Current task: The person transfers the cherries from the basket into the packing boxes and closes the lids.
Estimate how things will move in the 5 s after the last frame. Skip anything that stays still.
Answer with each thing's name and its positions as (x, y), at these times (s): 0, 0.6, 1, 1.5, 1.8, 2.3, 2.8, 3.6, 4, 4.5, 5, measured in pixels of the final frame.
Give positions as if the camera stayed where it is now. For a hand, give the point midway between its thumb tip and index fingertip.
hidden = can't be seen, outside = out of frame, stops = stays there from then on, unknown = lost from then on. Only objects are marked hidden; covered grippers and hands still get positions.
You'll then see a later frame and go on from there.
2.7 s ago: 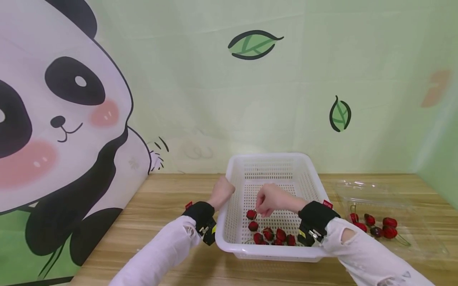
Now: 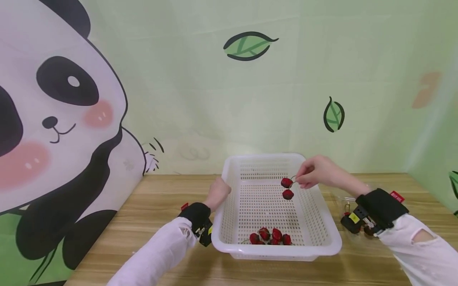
pair of red cherries: (288, 188) (300, 182) (314, 181) (327, 183) (336, 186) (347, 192) (354, 199) (363, 221) (365, 225) (364, 233) (362, 237)
right hand: (290, 178) (303, 172) (316, 171) (329, 174) (337, 177) (348, 182) (355, 188) (361, 206) (361, 211) (359, 218) (357, 221)

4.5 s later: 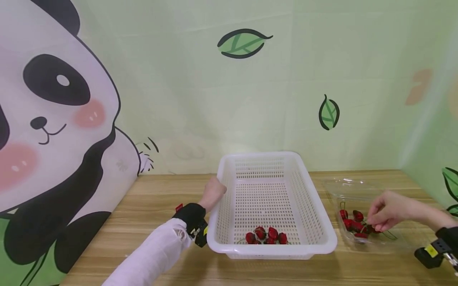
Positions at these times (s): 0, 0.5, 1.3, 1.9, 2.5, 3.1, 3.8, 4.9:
right hand: (355, 216) (352, 218) (351, 208) (338, 189) (317, 179) (289, 175) (261, 179) (251, 208)

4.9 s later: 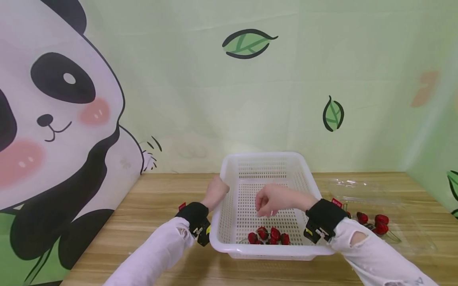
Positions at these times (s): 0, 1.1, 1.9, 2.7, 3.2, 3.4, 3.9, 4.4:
pair of red cherries: (269, 233) (269, 233) (269, 233) (269, 230) (269, 221) (270, 217) (276, 209) (282, 203)
right hand: (253, 208) (253, 221) (256, 221) (257, 212) (258, 205) (260, 200) (266, 192) (272, 186)

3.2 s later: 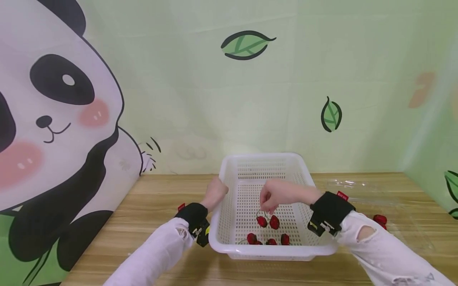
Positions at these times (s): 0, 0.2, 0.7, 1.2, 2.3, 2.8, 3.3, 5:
pair of red cherries: (268, 222) (269, 217) (275, 209) (281, 204) (317, 190) (342, 195) (363, 208) (386, 241)
right hand: (257, 205) (259, 201) (265, 193) (271, 186) (307, 174) (330, 178) (350, 189) (368, 219)

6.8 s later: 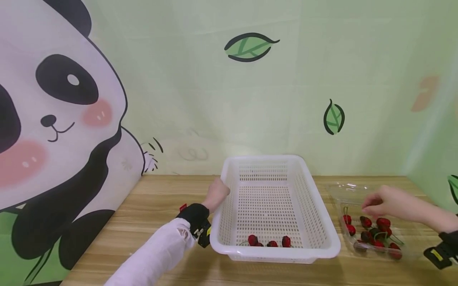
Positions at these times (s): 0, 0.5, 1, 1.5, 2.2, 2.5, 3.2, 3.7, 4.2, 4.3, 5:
right hand: (349, 207) (327, 199) (302, 198) (281, 208) (278, 227) (280, 233) (284, 239) (286, 243) (292, 243) (291, 242) (281, 240)

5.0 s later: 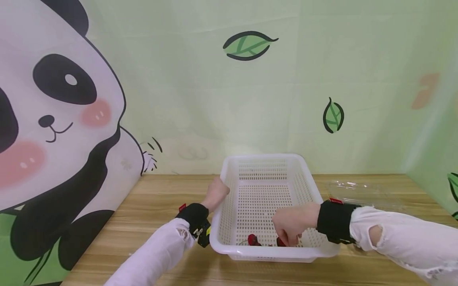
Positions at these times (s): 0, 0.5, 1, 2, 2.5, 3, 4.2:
pair of red cherries: (280, 242) (281, 242) (281, 243) (279, 241) (279, 237) (279, 224) (300, 195)
right hand: (281, 238) (290, 241) (289, 240) (281, 234) (276, 223) (277, 210) (302, 185)

